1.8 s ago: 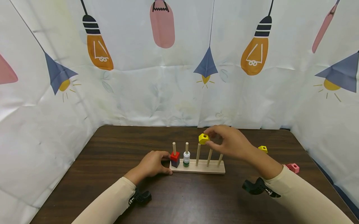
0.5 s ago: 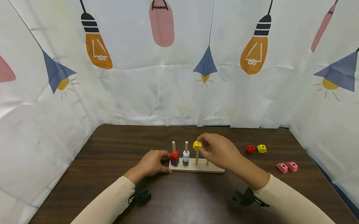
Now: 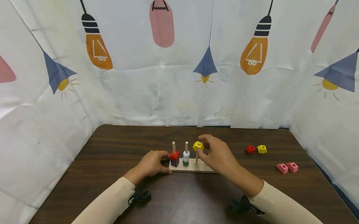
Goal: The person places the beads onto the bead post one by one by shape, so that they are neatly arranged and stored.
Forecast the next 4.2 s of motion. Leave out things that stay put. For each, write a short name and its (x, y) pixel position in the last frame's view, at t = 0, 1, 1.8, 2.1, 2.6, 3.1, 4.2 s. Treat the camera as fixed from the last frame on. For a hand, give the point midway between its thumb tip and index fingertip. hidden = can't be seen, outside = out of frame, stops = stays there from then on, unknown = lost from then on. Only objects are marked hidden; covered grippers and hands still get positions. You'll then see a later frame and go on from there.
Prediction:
yellow wooden bead: (198, 147) (197, 158) (196, 162) stops
right hand: (193, 147) (198, 150) (197, 154) (198, 157) (206, 170) (219, 173) (243, 153)

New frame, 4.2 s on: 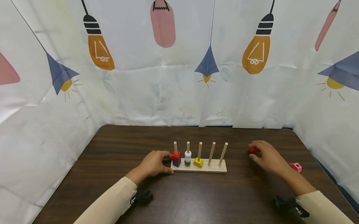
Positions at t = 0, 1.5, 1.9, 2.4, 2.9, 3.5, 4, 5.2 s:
red wooden bead: (253, 149) (240, 148) (235, 143) (232, 138) (228, 135) (219, 135) (211, 136) (201, 140)
right hand: (246, 153) (237, 150) (233, 146) (230, 141) (226, 138) (217, 138) (209, 140) (198, 144)

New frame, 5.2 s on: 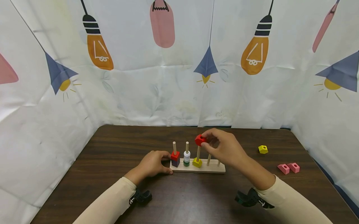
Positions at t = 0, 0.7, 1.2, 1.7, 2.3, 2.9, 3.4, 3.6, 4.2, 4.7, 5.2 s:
red wooden bead: (200, 140) (200, 143) (199, 148) (199, 156) stops
right hand: (197, 144) (196, 144) (197, 144) (199, 149) (198, 153) (205, 166) (219, 172) (228, 167) (255, 152) (261, 151) (255, 151)

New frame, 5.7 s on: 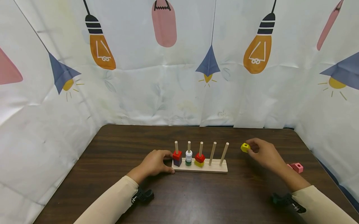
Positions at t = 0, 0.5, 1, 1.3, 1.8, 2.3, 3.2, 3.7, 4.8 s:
yellow wooden bead: (246, 147) (238, 143) (235, 138) (234, 138) (226, 137) (219, 137) (206, 138) (203, 139) (201, 146)
right hand: (244, 148) (237, 145) (234, 141) (233, 140) (225, 141) (218, 140) (205, 141) (201, 142) (199, 144)

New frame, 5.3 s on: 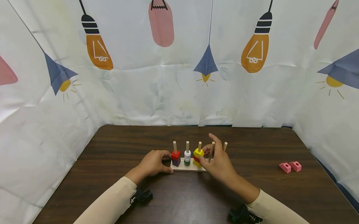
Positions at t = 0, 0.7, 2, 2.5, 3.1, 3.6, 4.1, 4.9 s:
pink wooden bead: (285, 167) (285, 167) (285, 167) (284, 167) (284, 167) (266, 165) (261, 164) (245, 161)
right hand: (200, 147) (202, 161) (267, 163) (279, 167) (281, 169) (262, 170) (261, 168) (243, 165)

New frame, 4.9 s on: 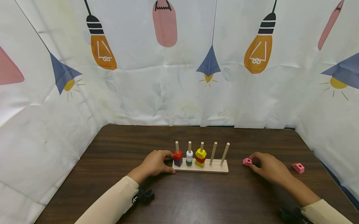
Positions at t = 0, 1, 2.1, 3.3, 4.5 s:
pink wooden bead: (247, 162) (234, 143) (221, 139) (213, 150) (210, 163)
right hand: (246, 166) (234, 146) (219, 143) (213, 154) (209, 167)

